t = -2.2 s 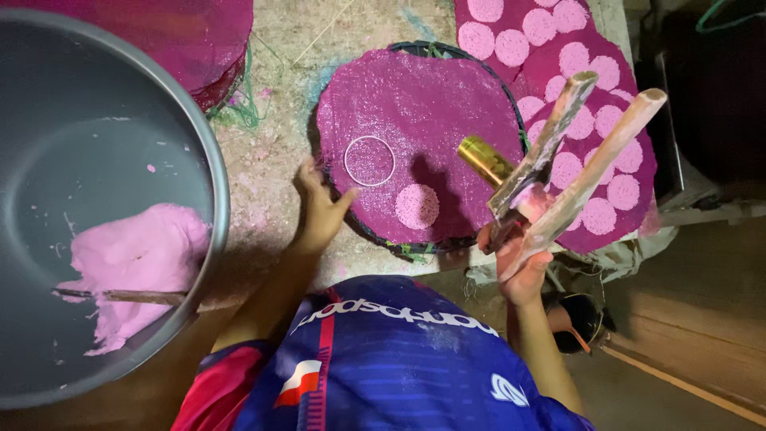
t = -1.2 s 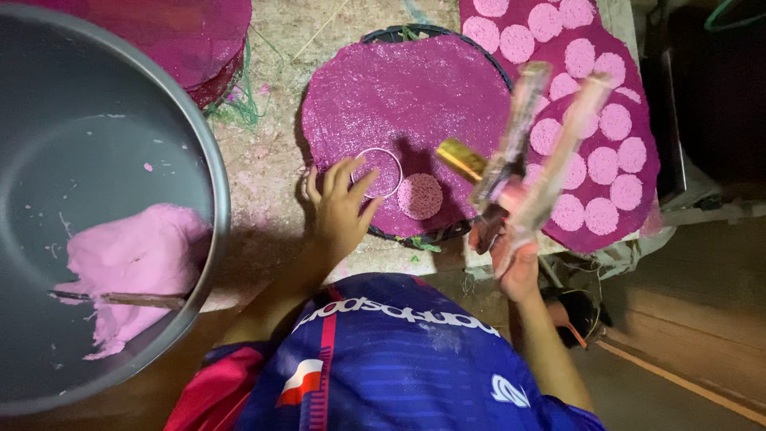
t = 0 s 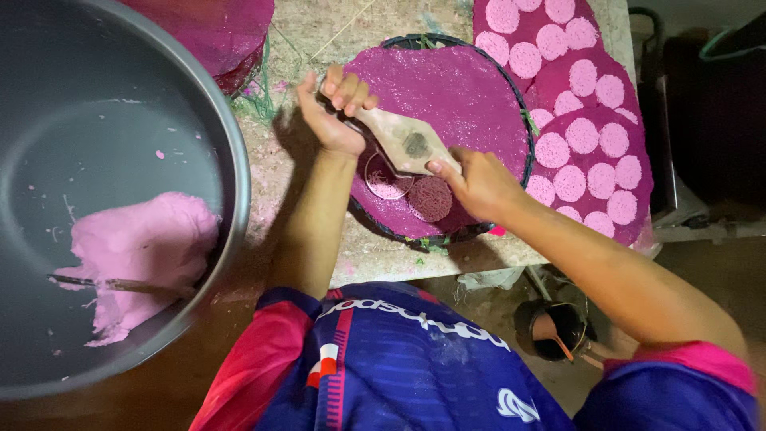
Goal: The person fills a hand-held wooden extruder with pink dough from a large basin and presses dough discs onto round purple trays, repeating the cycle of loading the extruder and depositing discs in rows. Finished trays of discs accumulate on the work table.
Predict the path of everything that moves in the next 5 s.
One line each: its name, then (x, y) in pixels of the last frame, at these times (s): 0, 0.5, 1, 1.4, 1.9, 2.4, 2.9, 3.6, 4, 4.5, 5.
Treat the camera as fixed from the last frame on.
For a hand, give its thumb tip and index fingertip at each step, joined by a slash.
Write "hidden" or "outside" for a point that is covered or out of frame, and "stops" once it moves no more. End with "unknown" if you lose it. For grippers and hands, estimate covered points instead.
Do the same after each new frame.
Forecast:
wooden dough extruder with brass nozzle: (405, 144) (405, 136) (404, 137) (513, 155) (489, 177) (384, 384) (80, 272) outside outside outside outside
thin white ring mold: (388, 176) (388, 176) (388, 176) (390, 174) (379, 121) stops
flat wooden dough stick: (120, 285) (120, 285) (120, 285) (120, 285) (120, 285) (120, 285) (120, 285) (120, 285) (129, 300) (144, 327) outside
left hand: (310, 73)/(329, 95) (310, 73)/(329, 93) (305, 66)/(345, 72) (400, 205)/(370, 140) (435, 195)/(437, 112) (353, 368)/(384, 339) (10, 329)/(66, 309) outside outside outside outside
right hand: (432, 164)/(450, 164) (436, 153)/(443, 156) (430, 165)/(437, 167) (531, 210)/(493, 189) (490, 236)/(487, 209) (447, 413)/(450, 349) (149, 281)/(103, 287) (93, 293)/(91, 273) (76, 292)/(77, 277) (78, 380)/(93, 356) outside

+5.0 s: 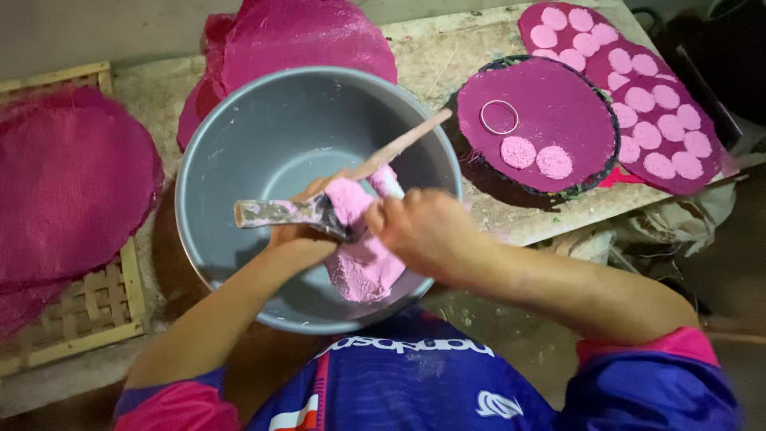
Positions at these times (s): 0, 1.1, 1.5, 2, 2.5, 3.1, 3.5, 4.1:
wooden dough extruder with brass nozzle: (335, 204) (332, 195) (305, 185) (299, 188) (267, 145) (278, 134) (263, 122) (506, 185)
flat wooden dough stick: (364, 223) (359, 213) (377, 191) (379, 198) (365, 160) (339, 170) (345, 260) hidden
left hand: (363, 232)/(347, 179) (349, 218)/(344, 162) (314, 198)/(298, 136) (308, 201)/(288, 138) (299, 169)/(249, 104) (301, 157)/(253, 95) (279, 166)/(277, 166) (488, 211)/(472, 198)
right hand: (393, 228)/(396, 216) (378, 209)/(380, 199) (450, 215)/(415, 195) (439, 224)/(418, 191) (397, 190)/(385, 157) (361, 194)/(352, 169) (375, 239)/(359, 207) (585, 187)/(621, 138)

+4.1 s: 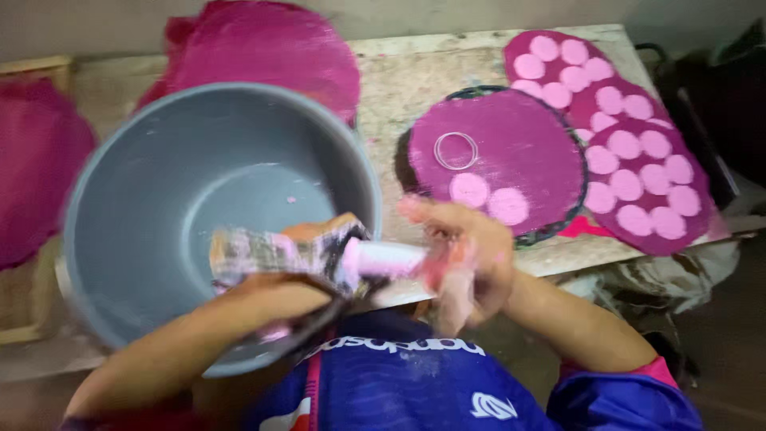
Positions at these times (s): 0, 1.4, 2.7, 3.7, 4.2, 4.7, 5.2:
wooden dough extruder with brass nozzle: (365, 261) (621, 182) (492, 146) (499, 144) (495, 138) (578, 132) (570, 139)
thin white ring mold: (456, 151) (456, 151) (456, 151) (456, 151) (456, 151) (470, 191) (458, 150)
round purple mat on black-rimmed tray: (497, 163) (504, 159) (509, 151) stops
left hand: (362, 281)/(353, 261) (458, 202)/(451, 172) (405, 107)/(418, 113) (418, 104)/(431, 110) (419, 89)/(440, 87) (477, 211)/(464, 154) (472, 153)/(447, 108)
right hand: (441, 281)/(463, 239) (629, 234)/(590, 217) (528, 155)/(534, 195) (530, 153)/(540, 186) (530, 153)/(514, 161) (622, 162)/(567, 180) (609, 168)/(563, 184)

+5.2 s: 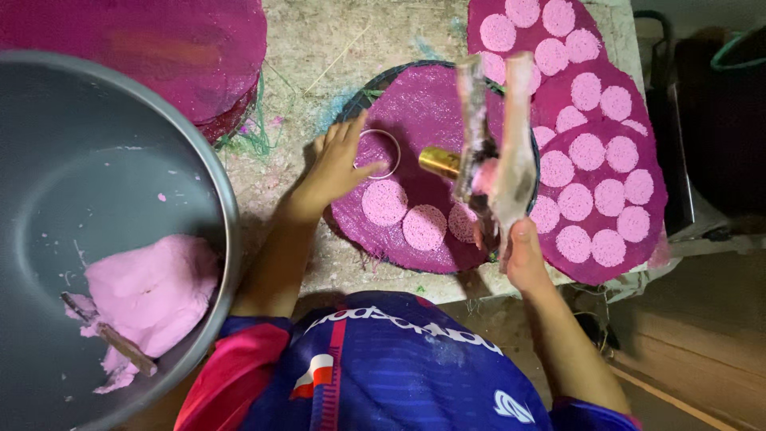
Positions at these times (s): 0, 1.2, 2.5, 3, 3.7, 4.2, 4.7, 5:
wooden dough extruder with brass nozzle: (493, 174) (374, 106) (408, 103) (464, 125) (521, 158) (465, 279) outside (121, 336)
thin white ring mold: (376, 153) (372, 150) (376, 151) (374, 153) (384, 130) (419, 94) stops
flat wooden dough stick: (110, 334) (110, 334) (110, 334) (110, 334) (110, 334) (110, 334) (110, 334) (95, 331)
left hand: (388, 163)/(360, 102) (261, 42)/(291, 65) (346, 103)/(350, 98) (360, 166)/(370, 136) (406, 154)/(379, 95) (482, 308)/(495, 285) outside/(290, 417) (38, 364)/(59, 337)
right hand: (522, 226)/(479, 222) (403, 124)/(418, 131) (439, 125)/(450, 146) (494, 160)/(464, 160) (542, 201)/(505, 192) (515, 335)/(531, 287) outside/(389, 419) (218, 393)/(221, 377)

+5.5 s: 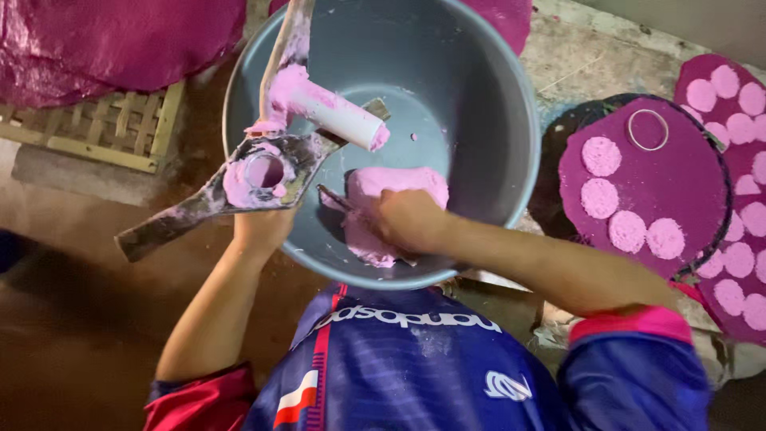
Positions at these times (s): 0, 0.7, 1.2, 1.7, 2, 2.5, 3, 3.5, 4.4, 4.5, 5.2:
wooden dough extruder with brass nozzle: (269, 156) (279, 159) (298, 150) (353, 171) (311, 148) (312, 143) (293, 128) (316, 140) (287, 76) (288, 76) (247, 77)
flat wooden dough stick: (357, 215) (399, 225) (444, 234) (417, 194) (406, 166) (408, 168) (417, 158) (391, 170) (358, 156) (376, 148) (388, 202)
left hand: (303, 176)/(298, 173) (311, 175)/(296, 147) (326, 176)/(305, 119) (360, 197)/(363, 145) (325, 146)/(336, 144) (330, 170)/(327, 122) (320, 142)/(331, 125) (321, 167)/(311, 117) (323, 103)/(294, 44) (315, 98)/(293, 49) (279, 131)/(278, 122)
right hand: (382, 231)/(390, 223) (390, 211)/(396, 214) (475, 241)/(455, 233) (396, 210)/(389, 194) (489, 195)/(471, 174) (464, 203)/(442, 180) (486, 201)/(473, 178) (433, 201)/(422, 180) (383, 188)/(377, 162) (403, 175)/(400, 151) (426, 216)/(412, 194)

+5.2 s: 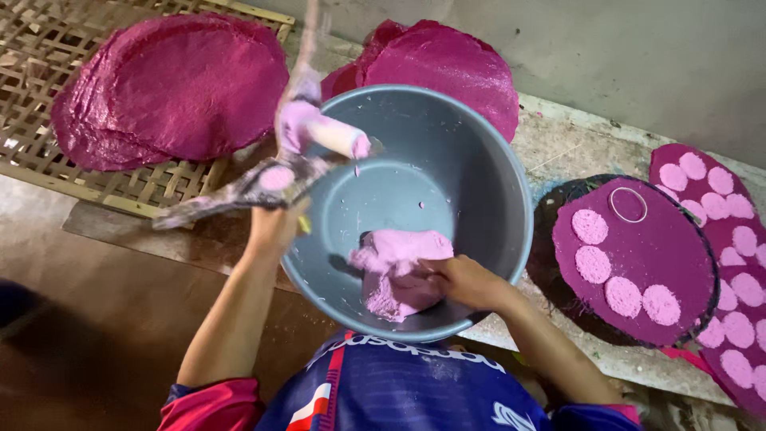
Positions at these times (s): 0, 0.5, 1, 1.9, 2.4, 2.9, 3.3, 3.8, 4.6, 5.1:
wooden dough extruder with brass nozzle: (287, 156) (464, 258) (593, 292) outside outside outside (696, 298) (684, 250) (651, 238) (658, 239)
thin white ring mold: (628, 205) (628, 205) (628, 205) (628, 205) (607, 240) (612, 268) stops
flat wooden dough stick: (401, 265) hidden hidden (434, 285) stops
round purple mat on black-rimmed tray: (634, 260) (634, 260) (634, 260) (632, 256) (662, 241) stops
left hand: (309, 199)/(308, 191) (446, 292)/(445, 260) (545, 295)/(539, 278) (566, 209)/(558, 200) (591, 265)/(596, 249) (618, 298)/(620, 288) (627, 213)/(671, 202) (604, 191)/(621, 188) (582, 171)/(592, 179) (582, 180)/(595, 185)
right hand: (435, 279)/(422, 258) (524, 236)/(527, 173) (697, 342)/(718, 258) outside outside/(732, 291) (762, 356)/(721, 316) (749, 325)/(673, 337) (731, 270)/(696, 305) (692, 258)/(680, 287) (700, 257)/(684, 288)

